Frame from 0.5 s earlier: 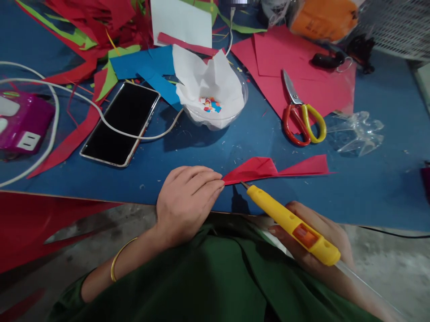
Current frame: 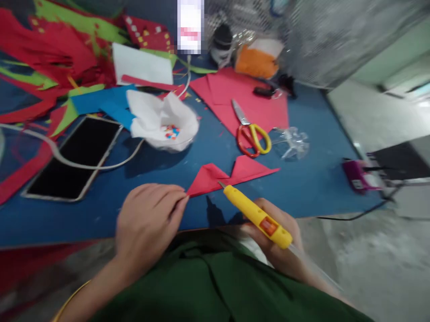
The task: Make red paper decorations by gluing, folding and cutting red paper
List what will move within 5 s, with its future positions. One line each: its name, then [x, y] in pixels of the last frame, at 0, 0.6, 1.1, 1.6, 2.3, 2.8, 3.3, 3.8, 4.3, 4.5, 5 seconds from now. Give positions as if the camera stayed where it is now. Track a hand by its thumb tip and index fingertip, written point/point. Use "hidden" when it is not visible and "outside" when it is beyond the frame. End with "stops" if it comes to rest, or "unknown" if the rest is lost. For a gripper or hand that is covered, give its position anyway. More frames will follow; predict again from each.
yellow hot glue gun: [259, 216] [297, 133] [306, 141] stops
folded red paper with two triangular peaks: [228, 179] [229, 177] [231, 182] [230, 179] [228, 177] [230, 180] [231, 180] [232, 179] [236, 177] [235, 178] [237, 175]
left hand: [186, 197]/[186, 200] [188, 194]/[188, 193] [187, 195]/[188, 198] [197, 218]/[199, 200] [206, 216]/[203, 193] [207, 217]/[204, 193] [208, 225]/[204, 199] [219, 225]/[211, 192] [222, 226]/[214, 194] [235, 227]/[228, 189] [247, 231]/[237, 184]
right hand: [242, 220]/[250, 222] [303, 139]/[303, 140] [209, 218]/[199, 201] [211, 218]/[202, 196] [217, 192]/[221, 163] [215, 227]/[207, 196] [213, 226]/[210, 194] [235, 217]/[235, 183] [250, 202]/[254, 174] [252, 198]/[253, 172] [242, 203]/[244, 168]

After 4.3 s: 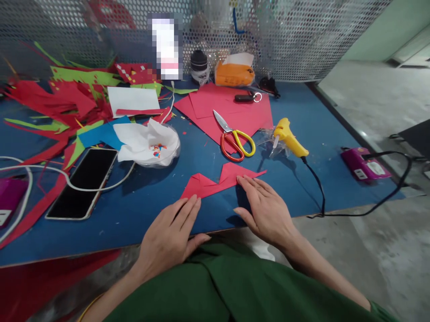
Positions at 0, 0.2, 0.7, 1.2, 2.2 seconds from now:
left hand: [209, 233]/[199, 203] [220, 233]/[211, 197] [232, 236]/[220, 191] [218, 232]/[209, 199] [195, 203]/[191, 204]
right hand: [233, 207]/[238, 179] [233, 203]/[236, 177] [223, 209]/[226, 174] [229, 217]/[234, 185] [236, 186]/[231, 194]

